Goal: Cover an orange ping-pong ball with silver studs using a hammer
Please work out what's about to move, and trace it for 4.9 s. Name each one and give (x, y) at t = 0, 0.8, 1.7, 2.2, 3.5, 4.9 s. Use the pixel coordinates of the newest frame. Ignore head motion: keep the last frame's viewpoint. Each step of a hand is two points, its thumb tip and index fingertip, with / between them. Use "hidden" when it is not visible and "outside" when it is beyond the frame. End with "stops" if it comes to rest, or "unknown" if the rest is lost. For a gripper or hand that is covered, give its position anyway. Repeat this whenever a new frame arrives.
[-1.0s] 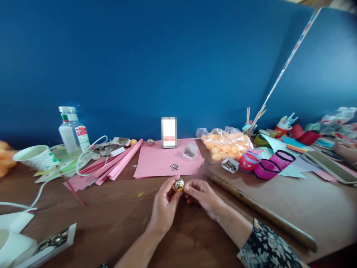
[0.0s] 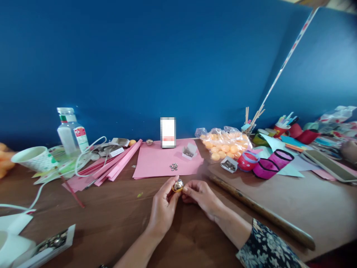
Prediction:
right hand: (184, 188)/(185, 193) (185, 187)/(186, 188) (184, 187)/(182, 181) (185, 185)/(181, 178) (184, 185)/(180, 180) (224, 187)/(218, 176)

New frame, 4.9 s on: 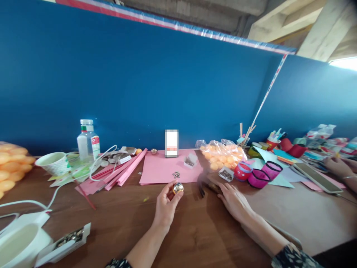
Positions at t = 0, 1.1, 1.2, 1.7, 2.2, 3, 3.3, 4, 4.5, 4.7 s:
claw hammer with wooden handle: (245, 212) (237, 216) (238, 215) (238, 216) (238, 218) (242, 215) (241, 218) (243, 215) (251, 212) (245, 208)
right hand: (222, 194)/(216, 183) (217, 203)/(219, 210) (218, 204)/(219, 209) (219, 205)/(219, 208) (218, 206)/(221, 212) (221, 204)/(221, 208) (220, 208)/(222, 213) (222, 204)/(219, 202) (223, 194)/(219, 185) (220, 191)/(217, 184)

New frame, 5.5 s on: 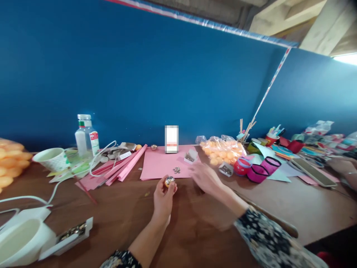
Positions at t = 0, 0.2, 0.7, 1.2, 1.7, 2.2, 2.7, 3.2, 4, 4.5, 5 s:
orange ping-pong ball with silver studs: (170, 182) (169, 182) (171, 183) (176, 180) (179, 181) stops
left hand: (174, 181)/(169, 175) (174, 181)/(169, 175) (177, 184)/(169, 174) (180, 184)/(173, 173) (183, 186)/(176, 175) stops
right hand: (193, 171)/(190, 169) (181, 171)/(179, 172) (184, 172)/(182, 173) (189, 178)/(187, 179) (186, 183)/(187, 185) (187, 183)/(186, 188) stops

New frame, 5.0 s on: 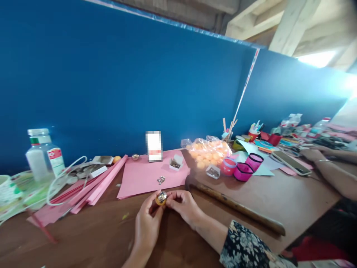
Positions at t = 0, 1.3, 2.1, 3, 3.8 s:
orange ping-pong ball with silver studs: (161, 198) (164, 197) (163, 197) (157, 199) (145, 196)
left hand: (165, 204)/(159, 191) (167, 203)/(161, 189) (161, 200)/(161, 190) (156, 196)/(154, 188) (142, 196)/(143, 189)
right hand: (167, 201)/(168, 204) (169, 196)/(171, 194) (166, 201)/(165, 193) (168, 199)/(165, 189) (158, 176)/(160, 177)

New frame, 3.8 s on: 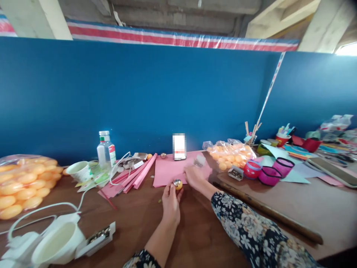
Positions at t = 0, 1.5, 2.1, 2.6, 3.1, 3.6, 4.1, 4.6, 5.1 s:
orange ping-pong ball with silver studs: (177, 185) (193, 186) (193, 186) (194, 185) (193, 185) (193, 186) (190, 187) (181, 185) (181, 184)
left hand: (175, 184)/(175, 179) (191, 188)/(187, 180) (191, 188)/(187, 180) unknown
right hand: (185, 171)/(187, 172) (199, 187)/(199, 190) (200, 187)/(199, 191) (200, 188)/(200, 191) (199, 188)/(198, 191) (199, 188)/(200, 190) (197, 189)/(197, 188) (183, 156)/(181, 158) (181, 169)/(182, 166)

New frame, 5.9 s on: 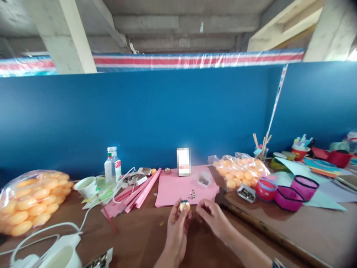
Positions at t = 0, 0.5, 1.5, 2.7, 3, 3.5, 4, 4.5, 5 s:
orange ping-pong ball with silver studs: (185, 206) (190, 207) (194, 204) (194, 204) (194, 204) (194, 204) (195, 206) stops
left hand: (186, 205)/(180, 196) (190, 207)/(186, 196) (193, 208)/(189, 195) (193, 208)/(189, 195) (193, 208)/(189, 195) (195, 209)/(191, 196) (196, 211)/(192, 198) (193, 207)/(193, 199) (194, 208)/(192, 197)
right hand: (197, 203)/(199, 209) (201, 205)/(200, 206) (201, 206)/(201, 210) (201, 207)/(200, 212) (201, 208)/(200, 212) (200, 208)/(199, 212) (201, 208)/(202, 212) (201, 208)/(198, 201) (199, 210)/(198, 203)

